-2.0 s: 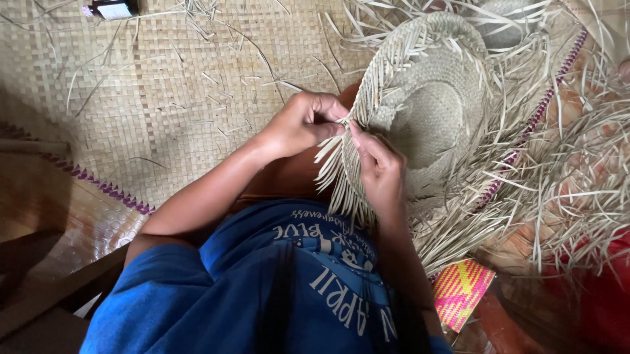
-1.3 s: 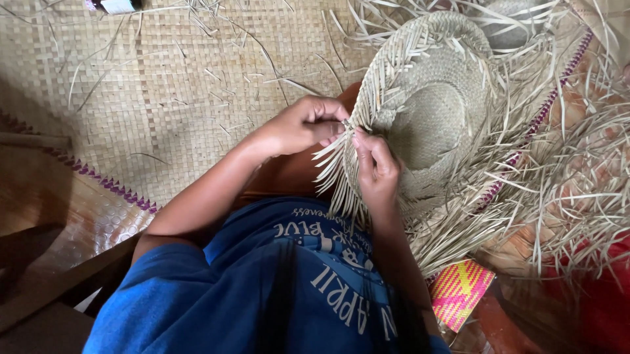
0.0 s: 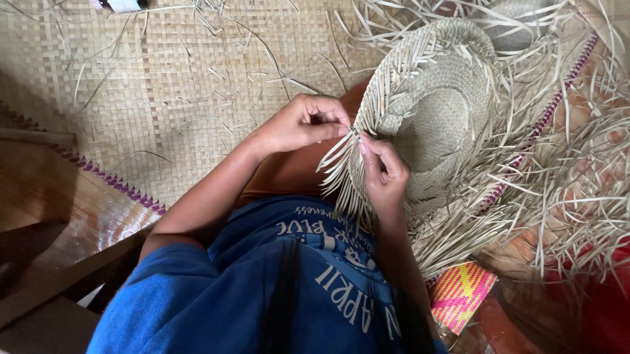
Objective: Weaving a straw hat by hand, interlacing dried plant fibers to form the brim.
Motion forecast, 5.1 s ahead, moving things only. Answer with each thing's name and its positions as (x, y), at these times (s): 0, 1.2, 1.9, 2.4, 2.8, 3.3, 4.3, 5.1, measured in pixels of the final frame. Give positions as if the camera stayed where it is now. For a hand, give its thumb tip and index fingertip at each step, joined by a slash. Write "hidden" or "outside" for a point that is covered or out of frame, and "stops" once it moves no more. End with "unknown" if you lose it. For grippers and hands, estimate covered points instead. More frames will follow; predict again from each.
woven straw hat: (425, 120) (431, 135) (436, 125) (431, 111) (421, 107) (413, 102) (411, 116) (411, 119)
small white-handled tool: hidden hidden hidden hidden hidden (385, 150) (375, 156) (374, 157)
left hand: (345, 131)/(347, 128) (351, 134)/(346, 133) (359, 130)/(357, 121) (351, 118)/(348, 114) (338, 105)/(335, 103) (338, 115)/(334, 114) (332, 120)/(333, 112) (325, 130)/(325, 126)
right hand: (362, 145)/(359, 138) (366, 158)/(353, 140) (374, 157)/(366, 138) (369, 153)/(357, 131) (376, 166)/(369, 143) (358, 141)/(374, 136) (355, 148)/(366, 153) (353, 152)/(368, 147)

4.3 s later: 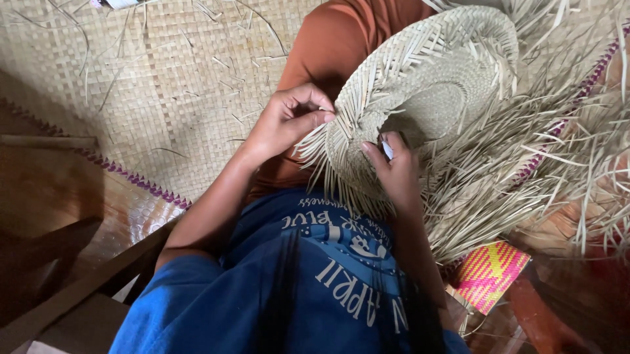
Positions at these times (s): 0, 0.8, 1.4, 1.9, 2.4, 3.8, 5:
small white-handled tool: (387, 148) (386, 148) (388, 148) (388, 147) (360, 146) (362, 136) (371, 149)
left hand: (331, 120)/(331, 111) (327, 128)/(326, 124) (334, 123)/(330, 112) (330, 125)/(329, 120) (326, 124)/(325, 118) (327, 127)/(327, 112) (337, 122)/(337, 118)
right hand: (363, 143)/(377, 145) (362, 145)/(380, 136) (358, 150)/(381, 132) (360, 150)/(383, 131) (333, 142)/(341, 133) (337, 131)/(341, 136) (354, 143)/(358, 145)

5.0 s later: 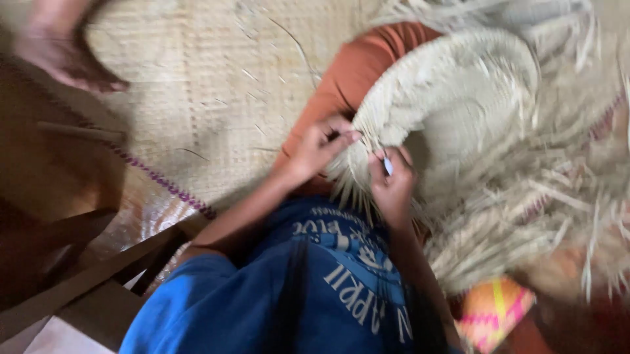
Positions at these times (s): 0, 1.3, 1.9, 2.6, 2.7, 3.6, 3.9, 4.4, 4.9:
small white-handled tool: (387, 165) (377, 152) (398, 170) (420, 189) (422, 189) hidden hidden hidden hidden
left hand: (356, 138)/(356, 135) (358, 118)/(353, 123) (353, 133)/(350, 127) (355, 129)/(352, 131) (355, 130)/(352, 132) (353, 125)/(351, 126) (351, 128)/(349, 126) (353, 131)/(353, 127) (348, 136)/(345, 133)
right hand: (371, 159)/(375, 161) (365, 141)/(370, 144) (376, 154)/(361, 137) (382, 154)/(363, 134) (379, 153)/(361, 134) (372, 144)/(360, 129) (371, 143)/(358, 127) (370, 158)/(358, 123) (369, 141)/(350, 130)

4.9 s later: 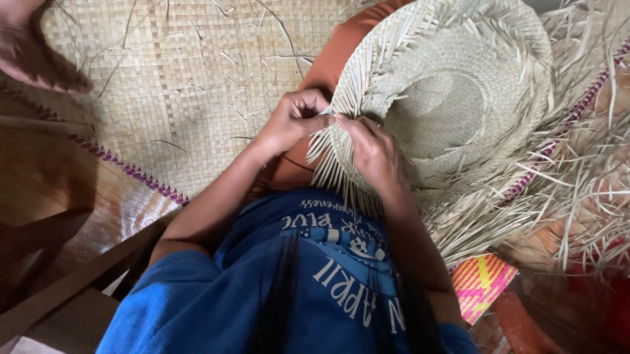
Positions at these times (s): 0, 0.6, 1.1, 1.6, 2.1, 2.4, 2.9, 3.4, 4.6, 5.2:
left hand: (332, 123)/(329, 119) (329, 120)/(333, 117) (332, 125)/(333, 123) (317, 110)/(329, 104) (332, 140)/(339, 144) (331, 132)/(334, 129) (332, 120)/(338, 116) (335, 116)/(346, 109) (336, 115)/(328, 118) (336, 106)/(326, 119)
right hand: (354, 128)/(335, 117) (358, 135)/(342, 119) (355, 131)/(344, 124) (356, 129)/(348, 125) (355, 129)/(347, 125) (357, 128)/(351, 125) (354, 131)/(350, 128) (353, 130)/(348, 126) (359, 144)/(341, 121) (368, 150)/(350, 131)

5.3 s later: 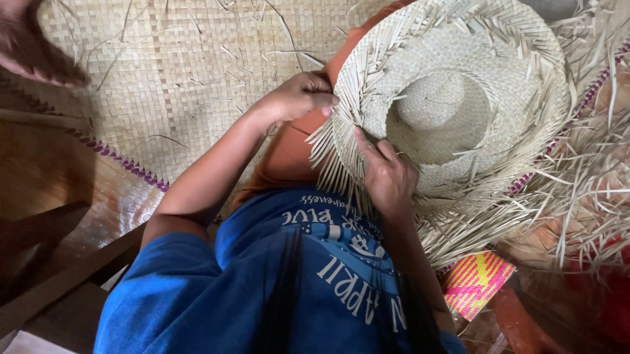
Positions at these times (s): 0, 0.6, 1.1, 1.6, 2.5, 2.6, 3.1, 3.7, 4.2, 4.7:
left hand: (338, 106)/(328, 118) (340, 119)/(335, 113) (338, 94)/(338, 96) (337, 100)/(348, 90) (344, 93)/(343, 92) (344, 92)/(343, 92) (335, 89)/(330, 96) (346, 104)/(340, 101) (346, 116)/(345, 101) (342, 111)/(342, 101)
right hand: (372, 150)/(355, 132) (375, 150)/(358, 132) (368, 147)/(348, 129) (366, 150)/(346, 132) (383, 152)/(364, 128) (384, 152)/(364, 129) (374, 151)/(353, 129) (384, 153)/(366, 130) (369, 138)/(354, 118) (366, 133)/(350, 113)

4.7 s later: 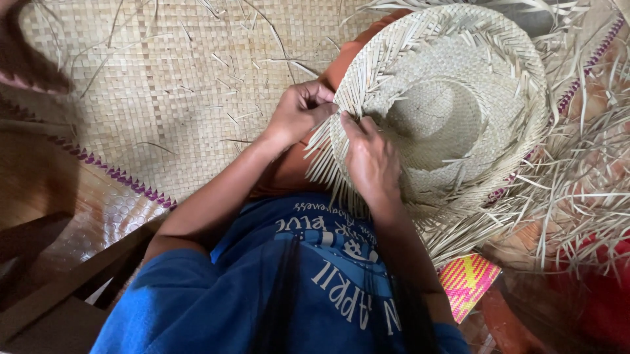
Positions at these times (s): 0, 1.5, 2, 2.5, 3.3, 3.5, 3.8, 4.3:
left hand: (336, 112)/(336, 102) (336, 114)/(331, 92) (334, 116)/(332, 84) (334, 118)/(330, 92) (326, 116)/(333, 117) (324, 116)/(327, 112) (319, 106)/(326, 93) (326, 110)/(334, 113)
right hand: (360, 133)/(344, 114) (352, 136)/(339, 106) (362, 142)/(342, 105) (351, 131)/(337, 112) stops

